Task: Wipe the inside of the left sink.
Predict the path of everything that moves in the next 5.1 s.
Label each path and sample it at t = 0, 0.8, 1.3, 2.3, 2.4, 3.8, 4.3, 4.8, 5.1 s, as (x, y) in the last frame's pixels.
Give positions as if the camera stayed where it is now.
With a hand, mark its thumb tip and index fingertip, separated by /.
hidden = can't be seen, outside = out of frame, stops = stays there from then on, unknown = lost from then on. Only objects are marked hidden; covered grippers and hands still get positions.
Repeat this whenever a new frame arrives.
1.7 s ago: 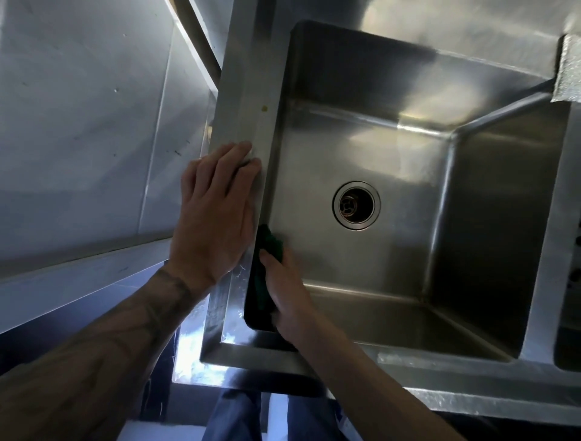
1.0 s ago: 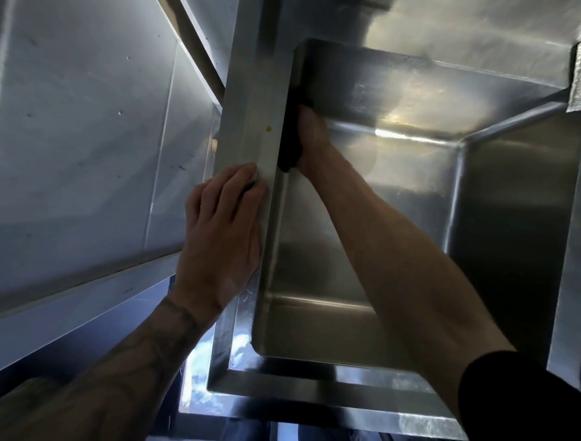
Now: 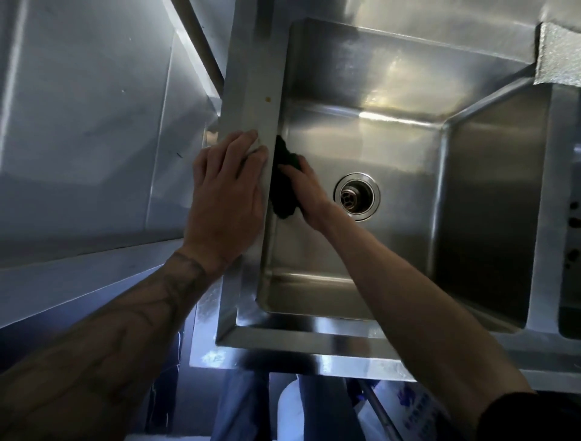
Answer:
dark green cloth: (283, 177) (298, 284) (306, 288) (334, 294) (338, 292) (378, 298) (380, 291) (385, 290) (393, 287)
left hand: (253, 173)/(257, 152) (267, 301)/(230, 279) (267, 292)/(239, 276) (266, 297)/(240, 272) stops
right hand: (280, 173)/(280, 167) (288, 289)/(277, 279) (291, 289)/(287, 281) (335, 296)/(324, 284) (334, 291)/(327, 280) (380, 307)/(365, 293) (379, 296)/(369, 289) (388, 298)/(379, 290) (396, 296)/(390, 288)

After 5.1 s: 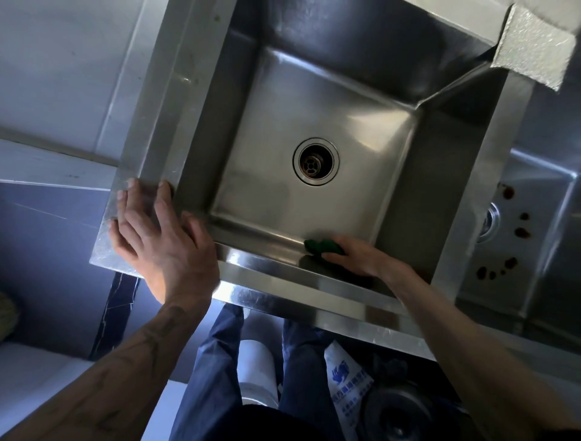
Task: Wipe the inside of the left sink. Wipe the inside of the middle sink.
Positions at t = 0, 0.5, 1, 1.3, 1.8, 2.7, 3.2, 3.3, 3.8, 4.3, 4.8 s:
dark green cloth: (324, 250) (338, 258) (356, 265) (338, 253) (214, 220) (313, 245) (216, 221) (235, 228) (344, 212) (381, 221) (380, 232)
left hand: (178, 218)/(157, 186) (177, 218)/(157, 185) (177, 219)/(157, 186) (179, 218)/(156, 185) (179, 217)/(155, 186) (174, 218)/(155, 185) (177, 216)/(158, 187) (178, 216)/(161, 188) (332, 223)/(336, 216) (378, 222)/(360, 209) (386, 223)/(376, 235)
right hand: (323, 257)/(322, 251) (339, 263)/(339, 261) (358, 270)/(360, 268) (334, 255)/(342, 250) (206, 212)/(212, 214) (312, 251)/(312, 241) (211, 224)/(208, 212) (236, 232)/(232, 219) (335, 205)/(342, 196) (479, 216)/(469, 205) (485, 212)/(482, 209)

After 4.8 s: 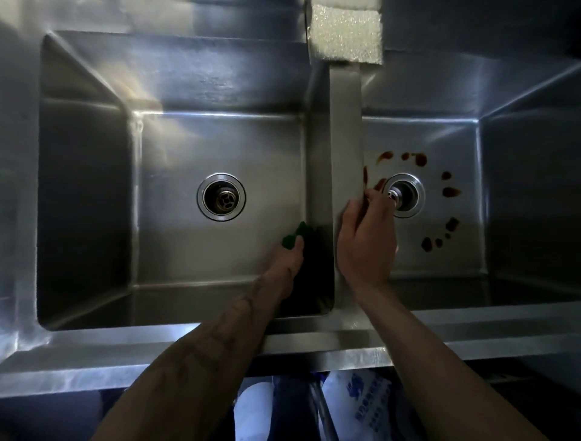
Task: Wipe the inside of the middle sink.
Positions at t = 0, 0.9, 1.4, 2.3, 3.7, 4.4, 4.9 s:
dark green cloth: (301, 244) (307, 219) (313, 191) (308, 185) (310, 132) (312, 103) (300, 106)
left hand: (301, 234)/(302, 247) (315, 217)/(307, 225) (313, 194)/(308, 202) (311, 179)/(305, 191) (316, 123)/(305, 132) (315, 95)/(307, 104) (308, 102)/(293, 101)

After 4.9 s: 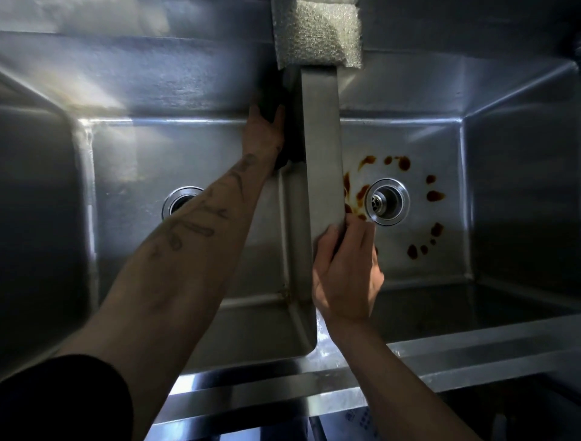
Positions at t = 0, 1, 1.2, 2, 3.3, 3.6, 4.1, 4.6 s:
dark green cloth: (272, 111) (289, 265) (291, 257) (279, 111) (306, 255) (406, 221) (407, 172) (342, 155)
left hand: (281, 107)/(264, 105) (301, 270)/(288, 267) (304, 251)/(292, 262) (289, 115)/(274, 114) (320, 245)/(305, 245) (389, 194)/(386, 201) (344, 190)/(327, 165) (340, 185)/(323, 159)
right hand: (342, 226)/(344, 226) (342, 225)/(345, 227) (343, 225)/(345, 228) (342, 225)/(343, 226) (362, 233)/(373, 205) (391, 250)/(435, 194) (408, 172)/(412, 157) (343, 146)/(357, 125)

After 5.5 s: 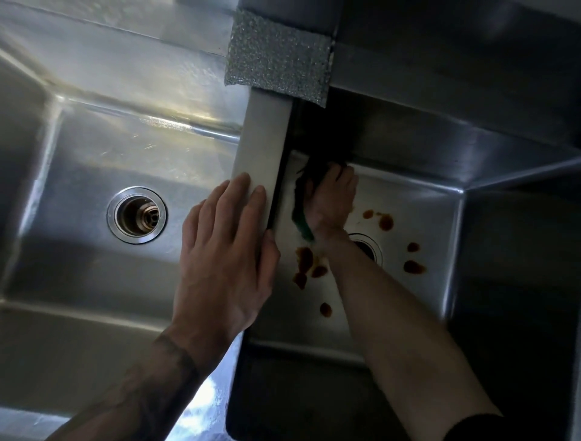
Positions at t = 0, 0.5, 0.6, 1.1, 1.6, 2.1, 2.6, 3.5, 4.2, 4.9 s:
dark green cloth: (308, 193) (293, 203) (315, 212) (325, 196) (291, 207) (307, 236) (325, 217) (300, 226) (315, 232) (302, 262)
right hand: (313, 179)/(331, 176) (289, 199)/(305, 187) (312, 206)/(328, 193) (331, 181)/(351, 180) (287, 203)/(303, 190) (304, 238)/(315, 219) (327, 210)/(344, 204) (297, 229)/(312, 215) (312, 226)/(329, 217) (300, 267)/(307, 247)

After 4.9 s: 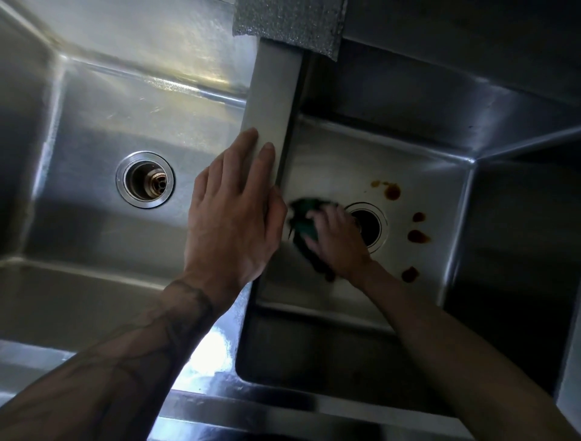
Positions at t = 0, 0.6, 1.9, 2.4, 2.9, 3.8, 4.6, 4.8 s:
dark green cloth: (307, 229) (300, 211) (309, 272) (316, 254) (312, 241) (324, 291) (349, 294) (369, 265)
right hand: (305, 234)/(313, 214) (297, 217)/(309, 202) (310, 289)/(310, 265) (315, 262)/(320, 242) (307, 244)/(320, 230) (324, 309)/(328, 283) (352, 316)/(352, 288) (365, 265)/(381, 247)

